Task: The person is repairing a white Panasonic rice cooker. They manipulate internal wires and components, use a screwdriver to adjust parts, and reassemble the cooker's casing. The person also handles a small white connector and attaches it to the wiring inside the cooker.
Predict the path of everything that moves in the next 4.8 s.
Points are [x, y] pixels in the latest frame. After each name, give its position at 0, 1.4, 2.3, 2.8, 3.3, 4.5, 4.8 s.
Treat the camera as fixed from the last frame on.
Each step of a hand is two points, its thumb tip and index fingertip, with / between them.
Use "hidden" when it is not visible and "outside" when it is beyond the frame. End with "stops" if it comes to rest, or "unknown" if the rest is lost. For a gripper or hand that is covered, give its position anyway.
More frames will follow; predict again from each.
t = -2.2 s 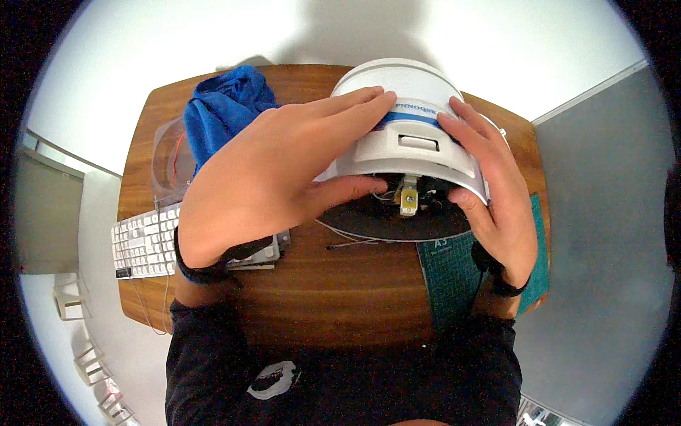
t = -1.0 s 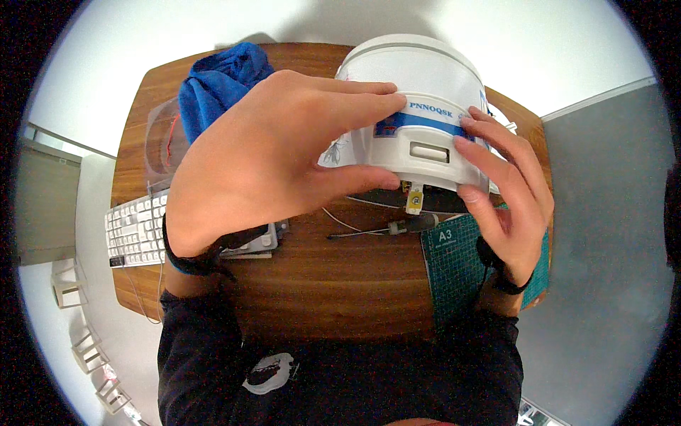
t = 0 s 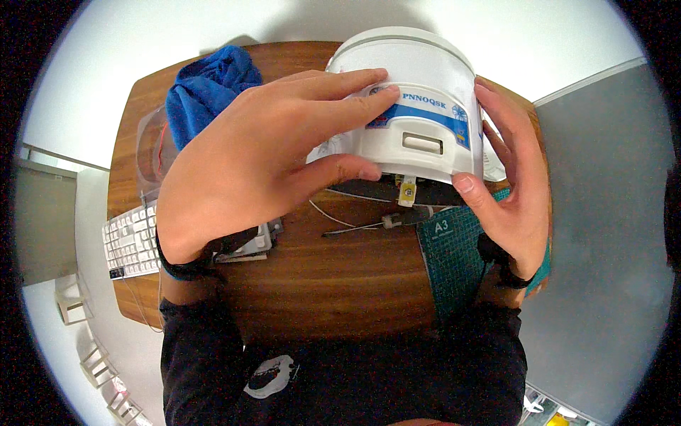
white rice cooker body: [404, 113] [394, 118] [412, 125] stops
left hand: [350, 175]/[401, 90] [386, 180]/[383, 81] [386, 157]/[428, 116] [398, 151]/[424, 117] [396, 152]/[421, 116] [397, 160]/[422, 128] [397, 161]/[422, 130]
right hand: [459, 172]/[477, 91] [446, 184]/[455, 106] [465, 204]/[486, 122] [472, 197]/[486, 122] [469, 195]/[480, 122] [454, 198]/[482, 126] [461, 187]/[484, 116]

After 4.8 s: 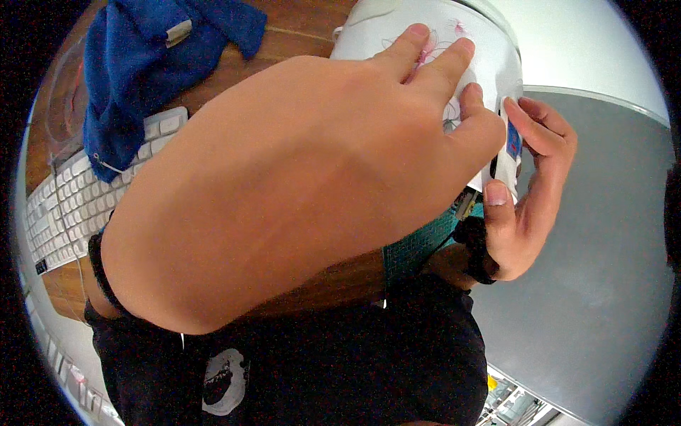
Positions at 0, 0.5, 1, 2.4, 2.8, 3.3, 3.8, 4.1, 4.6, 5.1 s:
white rice cooker body: [438, 83] [455, 86] [451, 88] [477, 115] [467, 107] [465, 111] [463, 111] [459, 105] [455, 100] [451, 94]
left hand: [410, 127]/[455, 97] [419, 149]/[473, 123] [402, 213]/[399, 182] [454, 68]/[478, 82] [450, 73]/[453, 63] [461, 103]/[449, 76] [453, 109]/[448, 71] [455, 113]/[435, 56] [453, 117]/[436, 51] [422, 121]/[423, 45]
right hand: [480, 182]/[513, 105] [462, 176]/[506, 98] [454, 152]/[494, 90] [427, 192]/[495, 119] [440, 180]/[499, 118] [455, 159]/[521, 92] [450, 153]/[519, 93] [460, 149]/[518, 82] [445, 156]/[512, 76] [442, 145]/[512, 70]

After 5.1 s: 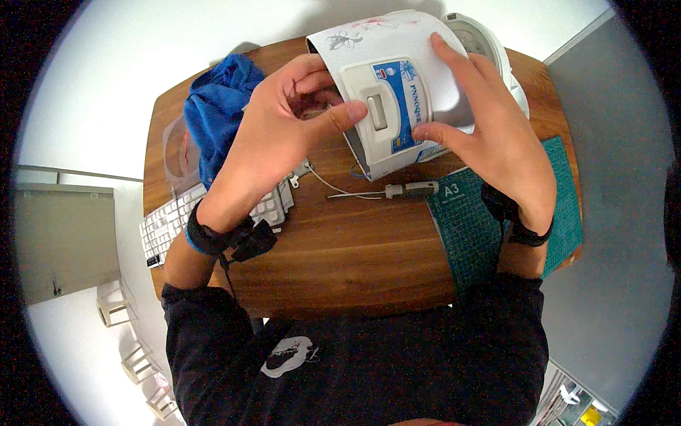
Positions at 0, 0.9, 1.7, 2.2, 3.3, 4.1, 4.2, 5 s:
white rice cooker body: [396, 87] [389, 83] [385, 81] [384, 74] [350, 53] [357, 73] [356, 73] [361, 70]
left hand: [366, 113]/[359, 69] [339, 127]/[344, 120] [339, 130]/[338, 104] [339, 95]/[326, 107] [331, 124]/[308, 57] [332, 168]/[352, 106] [338, 171]/[358, 117] [297, 96]/[289, 55]
right hand: [430, 128]/[437, 41] [422, 123]/[417, 31] [418, 133]/[410, 28] [416, 129]/[420, 29] [407, 113]/[406, 28] [391, 144]/[409, 32] [385, 145]/[405, 30] [409, 127]/[433, 16]

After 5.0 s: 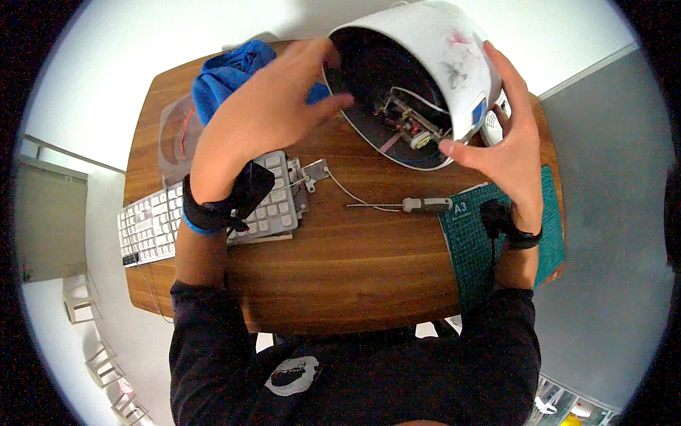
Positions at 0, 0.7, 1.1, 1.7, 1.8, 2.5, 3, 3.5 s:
white rice cooker body: [413, 83] [408, 92] [406, 90] [419, 77] [420, 72] [411, 77] [413, 79] [398, 68]
left hand: [337, 95]/[339, 51] [330, 89]/[326, 53] [318, 123]/[339, 72] [355, 114]/[364, 86] [350, 120]/[358, 91] [343, 132]/[339, 115] [352, 131]/[339, 117] [345, 128]/[337, 108]
right hand: [445, 145]/[488, 51] [484, 134]/[499, 52] [490, 117]/[491, 52] [490, 89]/[492, 50] [457, 114]/[467, 63] [447, 168]/[465, 151] [444, 168]/[454, 143] [441, 153]/[441, 145]

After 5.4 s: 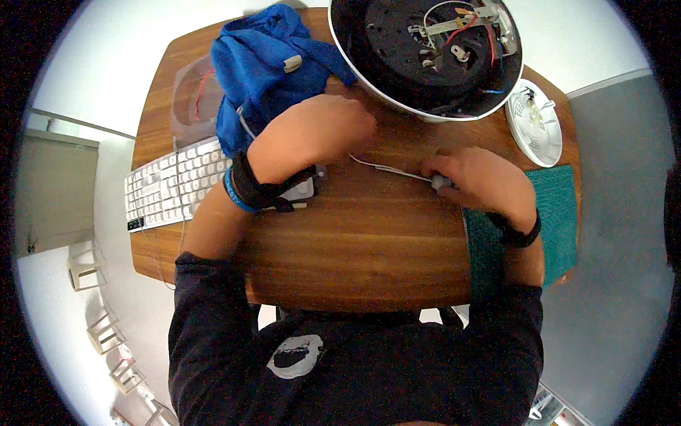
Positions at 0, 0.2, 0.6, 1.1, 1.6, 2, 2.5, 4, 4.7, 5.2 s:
gray-handled screwdriver: [438, 182] [446, 174] [452, 161] [454, 161] [454, 161] [454, 161] [454, 161] hidden hidden hidden
white wire with metal connector: [359, 161] [359, 164] [367, 165] [399, 161] [424, 140] [424, 149] [367, 206] [303, 174] [297, 179] [300, 178]
left hand: [351, 142]/[364, 133] [350, 136]/[362, 130] [343, 136]/[355, 135] [369, 145]/[396, 135] [365, 151]/[409, 121] [360, 166]/[410, 142] [272, 63]/[275, 61] [219, 84]/[220, 71] [204, 101]/[213, 91] [205, 106]/[211, 102]
right hand: [448, 189]/[435, 174] [459, 177]/[443, 164] [461, 166]/[454, 151] [433, 195]/[415, 153] [463, 162]/[442, 146] [488, 146]/[455, 124] [438, 188]/[409, 155] [369, 168]/[341, 146] stops

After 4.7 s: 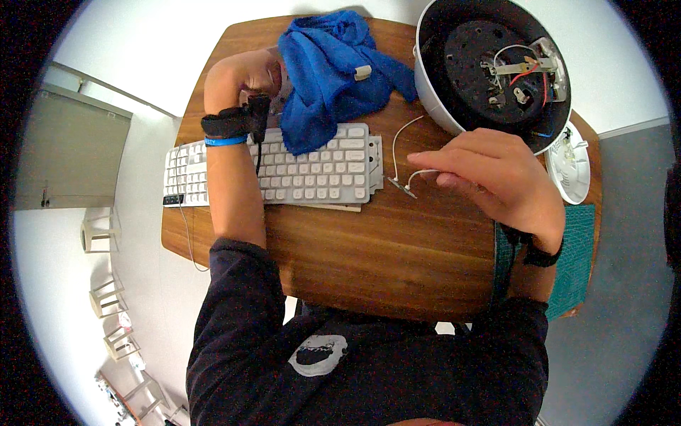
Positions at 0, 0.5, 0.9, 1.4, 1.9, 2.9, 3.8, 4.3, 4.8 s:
white wire with metal connector: [401, 186] [403, 185] [404, 185] [405, 186] [406, 185] [403, 186] [403, 187] [405, 186] [443, 200]
left hand: [266, 89]/[275, 81] [266, 94]/[272, 91] [271, 85]/[278, 84] [266, 80]/[272, 75] [274, 103]/[269, 93] [271, 79]/[266, 80] [276, 77]/[275, 82] [272, 75]/[275, 70] [308, 72]/[303, 69]
right hand: [436, 186]/[419, 162] [440, 184]/[422, 160] [440, 185]/[423, 160] [439, 185]/[422, 161] [440, 183]/[423, 160] [439, 185]/[423, 159] [440, 184]/[423, 161] [442, 185]/[432, 168] [457, 162]/[452, 157]

